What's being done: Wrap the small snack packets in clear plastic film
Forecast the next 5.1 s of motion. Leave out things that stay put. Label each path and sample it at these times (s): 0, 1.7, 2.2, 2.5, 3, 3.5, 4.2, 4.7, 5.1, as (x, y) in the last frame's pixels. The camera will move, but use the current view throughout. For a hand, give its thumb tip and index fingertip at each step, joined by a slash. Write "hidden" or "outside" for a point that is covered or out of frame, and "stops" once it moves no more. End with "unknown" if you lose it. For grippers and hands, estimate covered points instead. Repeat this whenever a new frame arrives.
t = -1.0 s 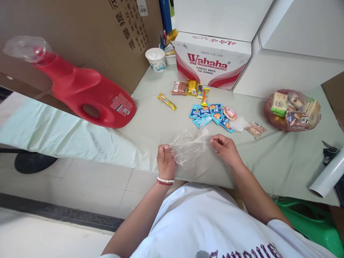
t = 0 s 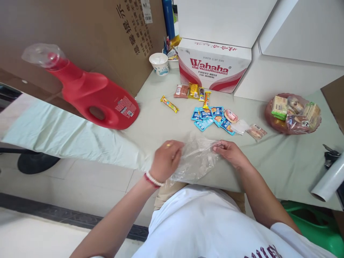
clear plastic film sheet: (197, 159) (203, 154) (196, 154) (199, 154) (197, 163) (195, 164) (202, 160) (201, 159) (200, 161)
reddish-brown snack packet: (182, 91) (182, 91) (178, 90) (176, 93) (193, 151) (197, 152) (200, 150) stops
pink snack packet: (231, 115) (231, 115) (231, 115) (231, 115) (231, 115) (231, 115) (235, 110) (255, 129) (258, 131)
left hand: (179, 148)/(185, 146) (184, 149)/(179, 136) (183, 149)/(179, 136) (185, 150)/(178, 136) (183, 149)/(179, 135) (178, 148)/(176, 136) (176, 156)/(180, 145) (173, 156)/(175, 144) (171, 179)/(182, 166)
right hand: (213, 147)/(214, 147) (227, 127)/(226, 124) (176, 87)/(185, 87) (180, 99)/(179, 90) (202, 156)/(188, 145) (205, 159)/(192, 146) (237, 111)/(234, 107) (258, 129)/(256, 124) (227, 176)/(221, 164)

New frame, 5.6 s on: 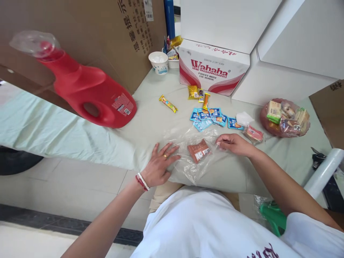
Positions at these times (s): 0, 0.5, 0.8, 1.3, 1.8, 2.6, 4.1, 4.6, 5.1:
clear plastic film sheet: (195, 156) (195, 149) (194, 145) (193, 144) (184, 148) (206, 147) hidden (291, 111) (291, 111)
reddish-brown snack packet: (199, 151) (198, 151) (198, 149) (198, 149) (191, 149) (206, 147) hidden (291, 111) (291, 111)
left hand: (169, 171)/(181, 158) (177, 161)/(179, 166) (171, 149)/(170, 156) (172, 145)/(167, 143) (170, 143)/(168, 138) (196, 150)/(201, 148) (173, 162)/(172, 160) stops
right hand: (217, 144)/(217, 147) (218, 144)/(221, 149) (218, 136)/(222, 140) (191, 126)/(190, 124) (202, 153)/(192, 153) (214, 143)/(216, 139) unknown

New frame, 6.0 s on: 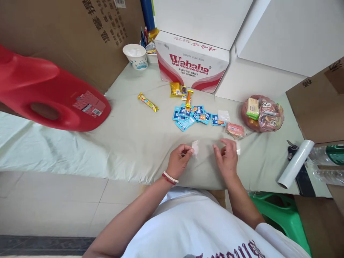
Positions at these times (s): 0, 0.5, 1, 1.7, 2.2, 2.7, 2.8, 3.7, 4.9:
clear plastic film sheet: (195, 148) (187, 156) (188, 150) (186, 151) (190, 146) (190, 151) (186, 154) (193, 153) (191, 150)
clear plastic film sheet: (237, 148) (226, 106) stops
left hand: (194, 150)/(192, 153) (182, 156)/(183, 160) (184, 153)/(185, 157) (183, 151)/(182, 157) (165, 147)/(164, 153) (177, 152)/(173, 157) (179, 153)/(175, 158) (172, 151)/(171, 159) (198, 159)/(199, 162)
right hand: (214, 147)/(216, 142) (226, 105)/(224, 101) (192, 151)/(191, 148) (189, 150)/(190, 151) (216, 146)/(217, 147) (203, 149)/(201, 150) (187, 154)/(187, 155) (215, 140)/(215, 145) (208, 156)/(207, 153)

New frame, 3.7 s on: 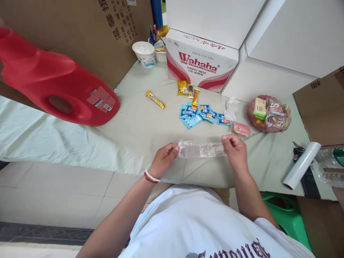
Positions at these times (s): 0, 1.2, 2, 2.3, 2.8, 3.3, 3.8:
clear plastic film sheet: (201, 150) (198, 148) (190, 154) (191, 153) (190, 148) (193, 150) (198, 152)
left hand: (180, 148)/(179, 155) (205, 156)/(206, 159) (176, 157)/(172, 149) (182, 164)/(192, 162) (197, 152)/(195, 154) (196, 146)/(196, 145) (196, 146)/(195, 145)
right hand: (223, 138)/(222, 143) (215, 154)/(213, 151) (207, 152)/(207, 156) (204, 152)/(205, 150) (197, 157)/(196, 153) (200, 138)/(200, 143) (206, 141)/(202, 142)

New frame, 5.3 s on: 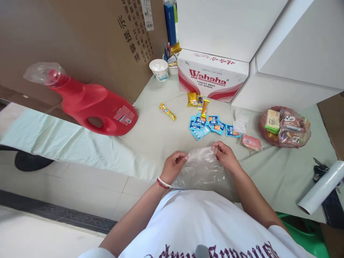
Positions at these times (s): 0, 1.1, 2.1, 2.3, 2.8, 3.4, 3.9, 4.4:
clear plastic film sheet: (201, 166) (200, 156) (196, 170) (196, 162) (195, 151) (194, 151) (185, 151) (198, 152)
yellow snack packet: (192, 100) (192, 100) (194, 154) (195, 154) (195, 154) (195, 154) (184, 154) (192, 149)
left hand: (189, 157)/(186, 158) (183, 157)/(184, 144) (177, 157)/(181, 146) (169, 171)/(183, 161) (173, 152)/(172, 157) (177, 140)/(172, 134) (176, 142)/(176, 141) (184, 149)/(186, 150)
right hand: (212, 148)/(213, 150) (223, 122)/(223, 125) (203, 162)/(197, 154) (212, 185)/(205, 175) (217, 155)/(216, 159) (192, 134)/(191, 126) (191, 152)/(186, 151) (189, 165)/(182, 159)

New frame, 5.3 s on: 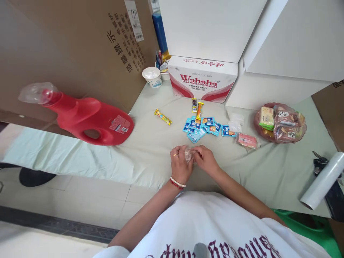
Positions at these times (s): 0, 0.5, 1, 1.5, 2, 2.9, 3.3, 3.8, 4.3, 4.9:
clear plastic film sheet: (189, 153) (192, 153) (224, 150) (252, 126) (275, 107) (281, 106) stops
yellow snack packet: (189, 153) (190, 152) (222, 150) (250, 127) (275, 107) (281, 106) stops
clear plastic film sheet: (236, 116) (236, 116) (236, 116) (236, 116) (236, 116) (227, 116) (207, 148) (210, 154) (214, 159) (214, 167)
left hand: (191, 157)/(187, 146) (192, 154)/(185, 142) (199, 170)/(198, 152) (175, 169)/(176, 165) (175, 169)/(178, 167) (176, 169)/(179, 169) (205, 149)/(201, 148) (199, 150)/(195, 152) (195, 156)/(192, 157) (200, 161)/(201, 163)
right hand: (196, 152)/(191, 151) (200, 152)/(193, 153) (231, 154)/(230, 147) unknown

